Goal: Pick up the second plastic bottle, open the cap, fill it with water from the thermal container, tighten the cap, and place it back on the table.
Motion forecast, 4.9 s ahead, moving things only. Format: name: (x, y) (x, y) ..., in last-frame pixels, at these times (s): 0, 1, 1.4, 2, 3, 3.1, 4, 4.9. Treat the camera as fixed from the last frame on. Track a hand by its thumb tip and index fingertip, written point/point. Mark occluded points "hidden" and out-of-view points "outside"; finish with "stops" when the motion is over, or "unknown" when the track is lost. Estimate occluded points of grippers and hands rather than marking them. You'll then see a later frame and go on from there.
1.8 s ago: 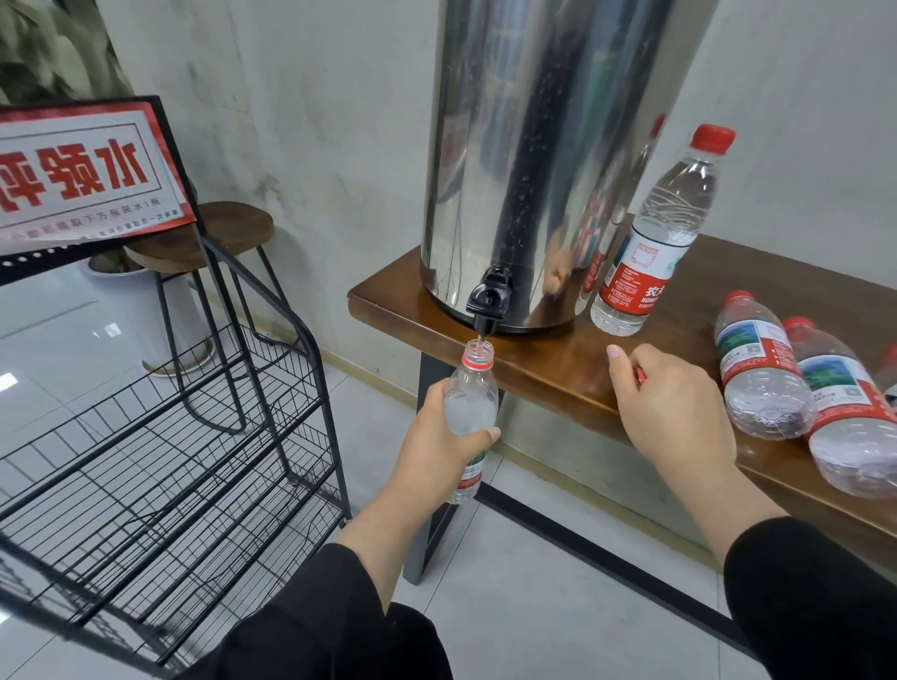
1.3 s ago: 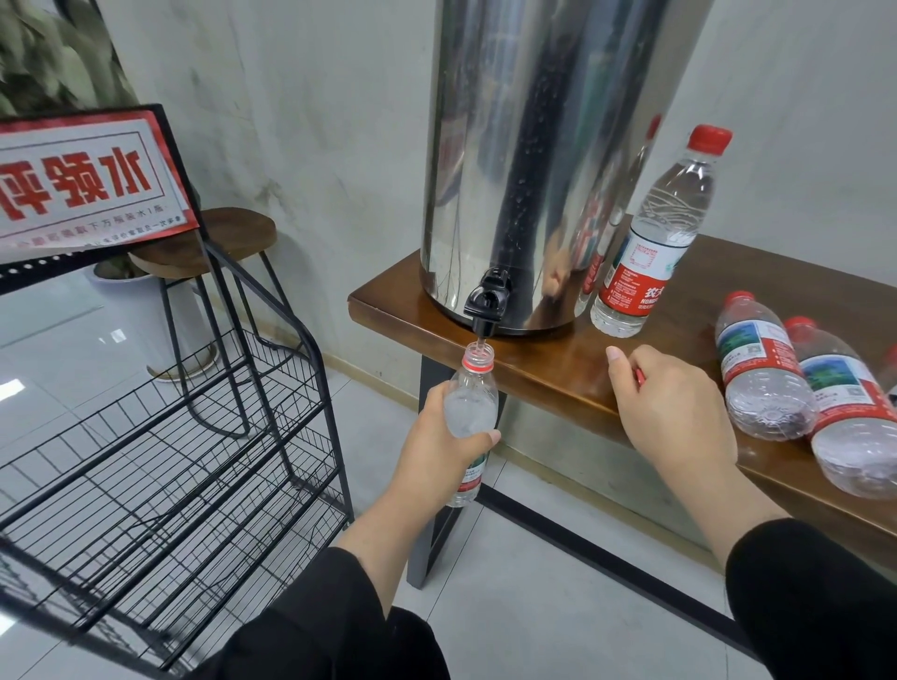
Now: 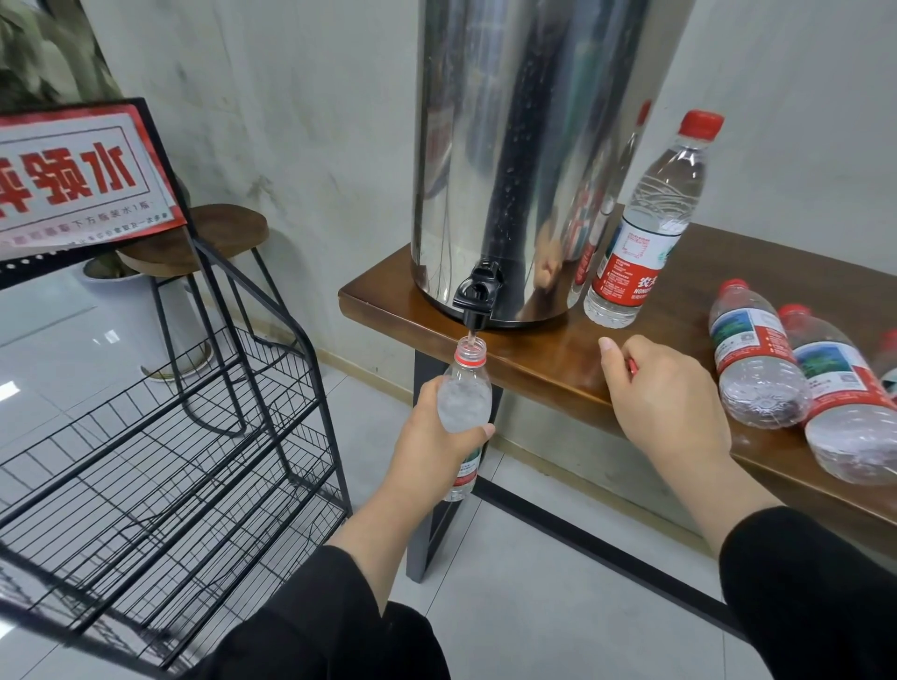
clear plastic bottle with red label: (464, 416) (464, 417) (464, 417) (466, 417) (463, 411) (462, 410) (471, 417) (611, 675)
red bottle cap: (632, 366) (631, 365) (632, 365) (631, 366) (513, 297) hidden hidden (732, 552)
black tap lever: (476, 292) (476, 292) (476, 292) (476, 292) (477, 283) (474, 284) (493, 245) (493, 245)
left hand: (490, 425)/(459, 381) (493, 424)/(457, 377) (491, 425)/(456, 378) (493, 428)/(460, 380) (488, 425)/(456, 379) (489, 424)/(456, 378) (497, 434)/(465, 385) outside/(643, 579)
right hand: (605, 346)/(621, 376) (604, 344)/(621, 374) (604, 345)/(621, 375) (605, 346)/(621, 376) (445, 304)/(448, 237) (436, 305)/(439, 245) (592, 249)/(565, 287) (646, 656)/(593, 469)

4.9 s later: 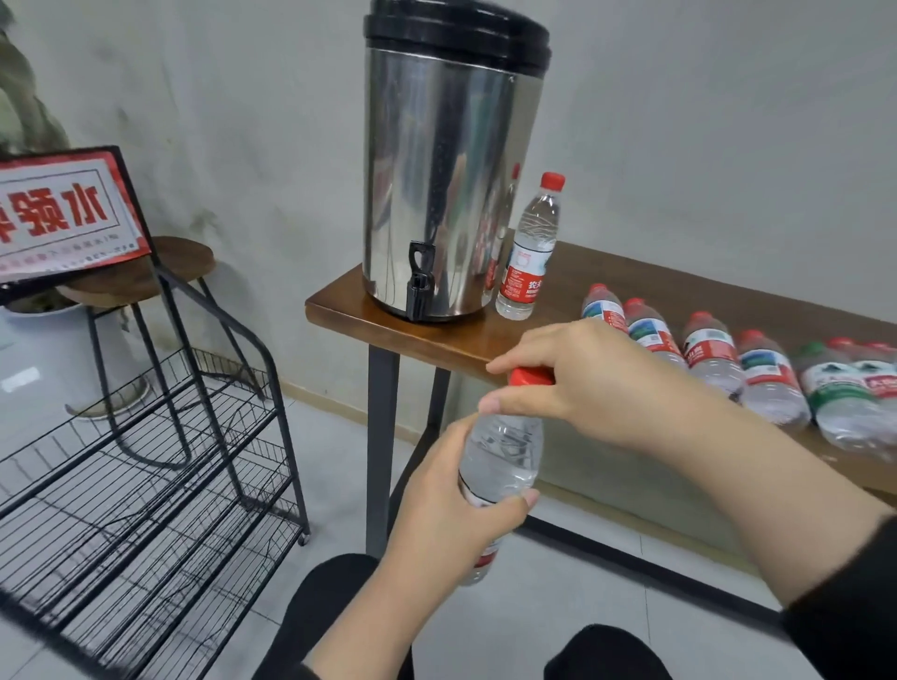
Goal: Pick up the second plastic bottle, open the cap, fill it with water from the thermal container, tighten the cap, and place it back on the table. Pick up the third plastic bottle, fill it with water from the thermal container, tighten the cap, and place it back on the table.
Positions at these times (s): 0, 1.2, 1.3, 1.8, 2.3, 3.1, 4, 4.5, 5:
clear plastic bottle with red label: (495, 477) (498, 516) (499, 514) (494, 467) (533, 294) (521, 262) stops
red bottle cap: (530, 379) (534, 418) (532, 413) (515, 376) (561, 210) (542, 192) stops
clear plastic bottle with red label: (604, 311) (604, 311) (604, 311) (604, 311) (604, 311) (604, 311) (595, 309) (524, 377) (430, 437)
red bottle cap: (598, 289) (598, 289) (598, 289) (598, 289) (598, 289) (598, 289) (589, 259) (533, 282) hidden
left hand: (532, 493)/(507, 423) (540, 524)/(515, 448) (541, 522)/(514, 447) (540, 476)/(503, 412) (574, 302)/(524, 255) (527, 311)/(503, 265) (509, 307)/(502, 309) (548, 358)/(523, 333) (478, 450)/(434, 390)
right hand: (483, 401)/(478, 367) (493, 378)/(537, 408) (501, 369)/(542, 408) (492, 341)/(517, 377) (517, 219)/(549, 217) (583, 196)/(595, 227) (577, 289)/(603, 290) (563, 350)/(552, 326) (422, 324)/(463, 360)

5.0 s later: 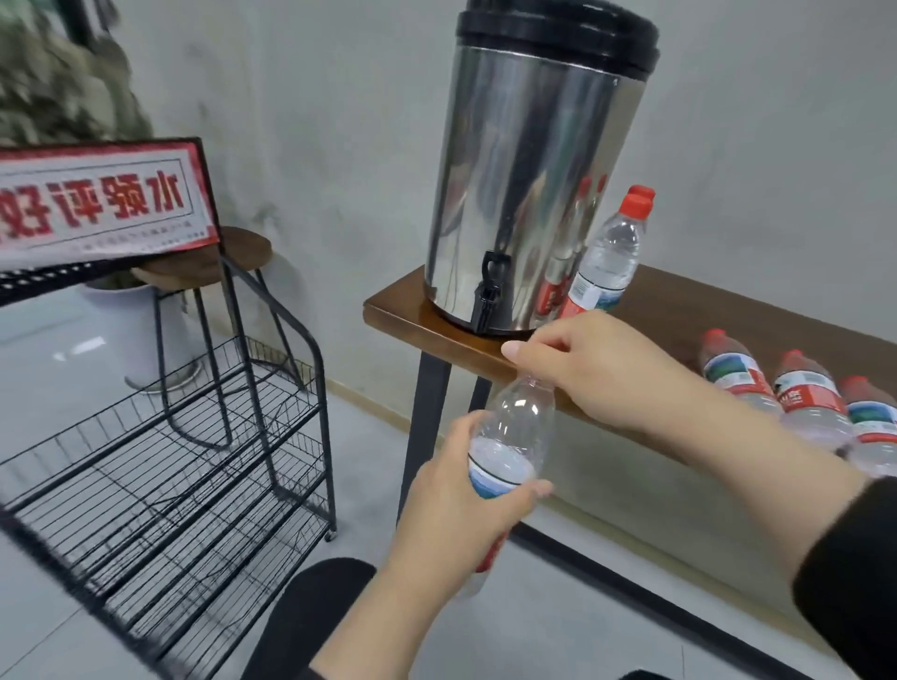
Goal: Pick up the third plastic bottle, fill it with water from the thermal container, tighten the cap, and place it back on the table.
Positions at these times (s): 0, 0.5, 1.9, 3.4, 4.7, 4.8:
clear plastic bottle with red label: (502, 470) (446, 443) (452, 379) (449, 397) (450, 405) (450, 405)
left hand: (554, 492)/(504, 415) (482, 457)/(459, 413) (485, 410)/(463, 368) (479, 424)/(454, 387) (477, 433)/(452, 395) (477, 432)/(452, 396)
right hand: (502, 343)/(544, 387) (543, 236)/(565, 279) (487, 312)/(505, 256) (535, 323)/(541, 361) stops

